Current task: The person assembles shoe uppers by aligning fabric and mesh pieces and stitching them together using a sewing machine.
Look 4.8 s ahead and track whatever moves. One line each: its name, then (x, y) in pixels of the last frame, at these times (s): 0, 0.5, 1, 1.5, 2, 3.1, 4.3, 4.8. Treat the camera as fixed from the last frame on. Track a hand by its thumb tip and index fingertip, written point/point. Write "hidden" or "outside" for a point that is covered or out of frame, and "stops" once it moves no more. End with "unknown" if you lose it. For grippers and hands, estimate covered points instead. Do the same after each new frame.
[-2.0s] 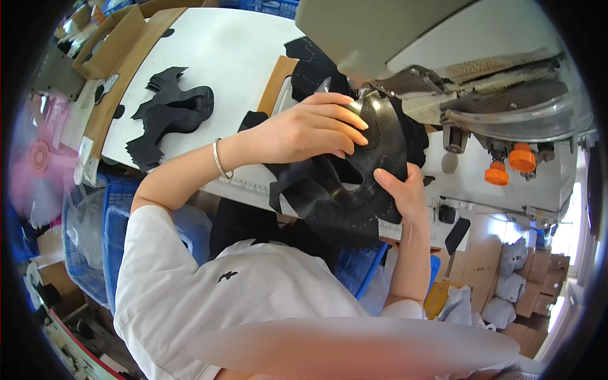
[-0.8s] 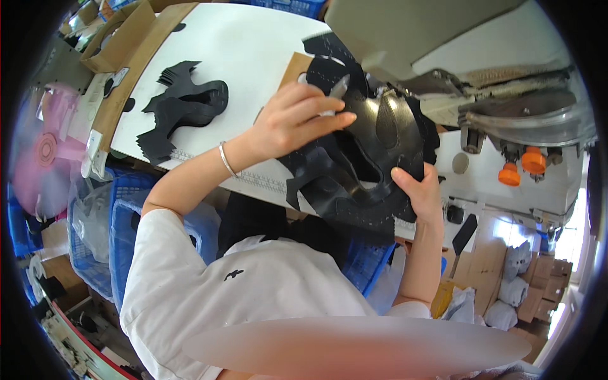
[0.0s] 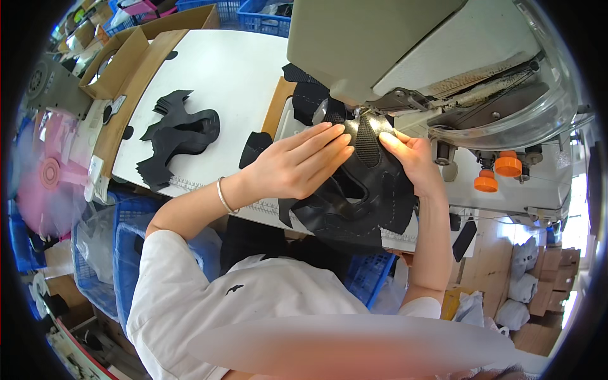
black mesh shoe upper with overlay: (359, 180) (356, 176) (357, 176) (354, 180) (358, 178) (356, 174) (357, 168) (359, 161)
left hand: (326, 159)/(345, 146) (327, 154)/(340, 145) (329, 157)/(342, 148) (329, 154)/(343, 145) (338, 161)/(349, 155) (331, 158)/(344, 155) (334, 144)/(349, 141) (339, 147)/(355, 137)
right hand: (380, 140)/(377, 131) (377, 141)/(377, 137) (377, 142)/(378, 136) (381, 170)/(386, 147) (377, 184)/(375, 184) (372, 187)/(370, 186) (377, 175)/(375, 167) (377, 168)/(375, 161)

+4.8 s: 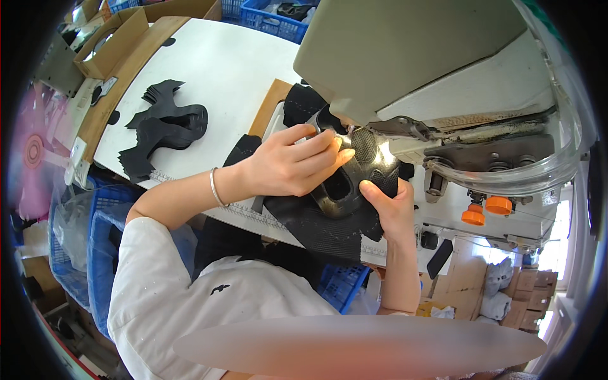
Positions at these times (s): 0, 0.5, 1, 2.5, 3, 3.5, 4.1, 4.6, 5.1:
black mesh shoe upper with overlay: (346, 176) (347, 170) (345, 158) (331, 153) (333, 148) (338, 144) (338, 146) (341, 146) (335, 139)
left hand: (328, 160)/(346, 153) (334, 189)/(346, 147) (318, 194)/(335, 148) (312, 153)/(321, 139) (307, 154)/(322, 144) (312, 154)/(325, 142) (316, 153)/(332, 134) (320, 154)/(332, 138) (327, 156)/(337, 139)
right hand: (363, 184)/(361, 177) (360, 180)/(362, 167) (340, 175)/(347, 167) (337, 162)/(334, 159) (338, 161)/(335, 164) (343, 159)/(338, 155) (353, 153)/(347, 158) (360, 148)/(353, 155) (374, 140)/(369, 141)

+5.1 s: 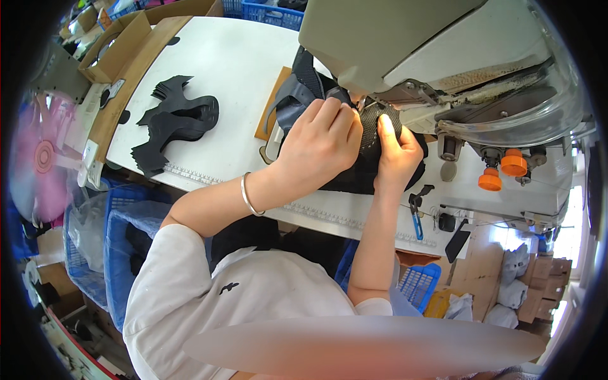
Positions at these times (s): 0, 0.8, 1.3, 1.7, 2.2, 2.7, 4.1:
left hand: (339, 135)/(349, 117) (324, 138)/(348, 115) (338, 131)/(346, 115) (336, 141)/(351, 119) (341, 138)/(347, 118) (331, 139)/(344, 123) (310, 130)/(332, 121)
right hand: (385, 118)/(380, 119) (338, 142)/(326, 141) (331, 140)/(320, 137) (341, 141)/(332, 142) (350, 143)/(349, 138) (337, 139)/(337, 128) (329, 139)/(326, 132)

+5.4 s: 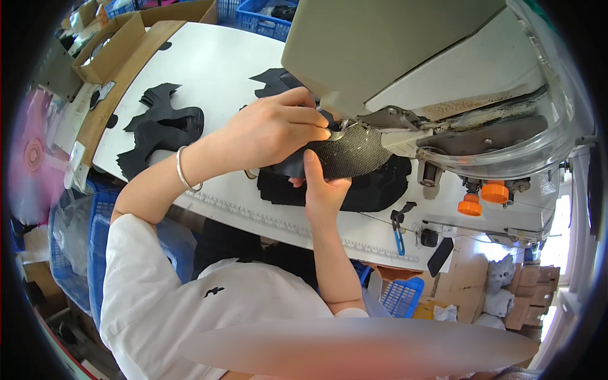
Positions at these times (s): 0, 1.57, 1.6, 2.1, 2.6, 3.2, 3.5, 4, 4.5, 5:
black mesh shoe upper with overlay: (328, 141) (314, 150) (314, 150) (311, 151) (313, 148) (305, 146) (306, 149) (307, 144) (306, 145) (302, 148)
left hand: (300, 141)/(320, 132) (293, 141)/(320, 137) (290, 139)/(318, 137) (307, 145)/(325, 141) (312, 152)/(332, 139) (305, 179)/(330, 160) (310, 188)/(333, 166) (323, 187)/(334, 164) (320, 173)/(329, 165) (316, 171)/(326, 162)
right hand: (310, 150)/(307, 149) (347, 149)/(345, 153) (348, 149)/(347, 151) (357, 147)/(360, 151) (381, 149)/(387, 142) (377, 184)/(378, 194) (379, 184)/(380, 195) (372, 133)/(372, 129) (370, 133)/(375, 127) (368, 134)/(380, 123)

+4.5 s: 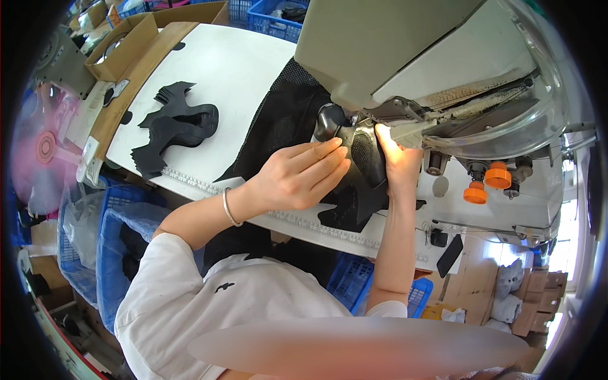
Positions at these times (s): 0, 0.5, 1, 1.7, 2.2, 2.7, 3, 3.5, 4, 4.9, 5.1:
left hand: (331, 168)/(340, 159) (327, 165)/(337, 156) (324, 166)/(345, 153) (327, 167)/(351, 145) (330, 169)/(340, 164) (331, 166)/(342, 163) (329, 163)/(341, 160) (326, 158)/(337, 156) (327, 147)/(341, 145) (325, 197)/(333, 169) (327, 184)/(336, 174)
right hand: (380, 130)/(385, 124) (378, 131)/(390, 121) (395, 136)/(398, 132) (390, 177)/(391, 176) (385, 173)/(390, 177) (384, 165)/(380, 157) (383, 172)/(381, 175) (386, 169)/(385, 180) (383, 166)/(385, 178) (358, 164)/(359, 177) (359, 160)/(359, 175)

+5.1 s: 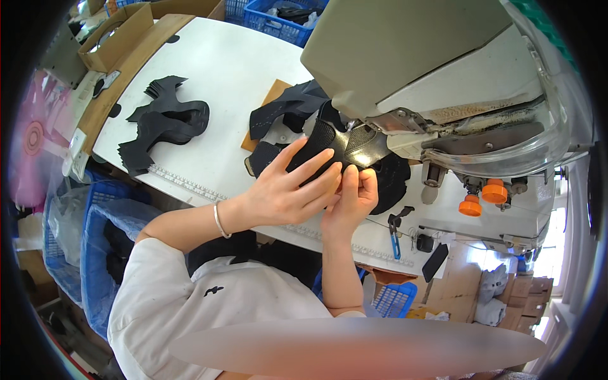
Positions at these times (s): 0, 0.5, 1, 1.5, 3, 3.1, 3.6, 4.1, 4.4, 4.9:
black mesh shoe upper with overlay: (315, 135) (312, 129) (307, 121) (305, 108) (313, 121) (308, 114) (251, 168) (273, 182) (273, 203) (280, 205)
left hand: (319, 189)/(328, 180) (328, 175)/(335, 163) (333, 164)/(351, 150) (335, 162)/(341, 150) (311, 101)/(312, 99) (329, 94)/(335, 89) (257, 276)/(262, 201) (245, 151)/(253, 158) (259, 175)/(264, 180) (259, 174)/(266, 180)
right hand: (352, 166)/(351, 181) (359, 149)/(357, 166) (377, 150)/(378, 136) (380, 162)/(371, 141) (363, 155)/(361, 136) (358, 153)/(364, 136) (300, 169)/(297, 143) (318, 191)/(319, 167) (311, 204)/(308, 194) (319, 204)/(313, 196)

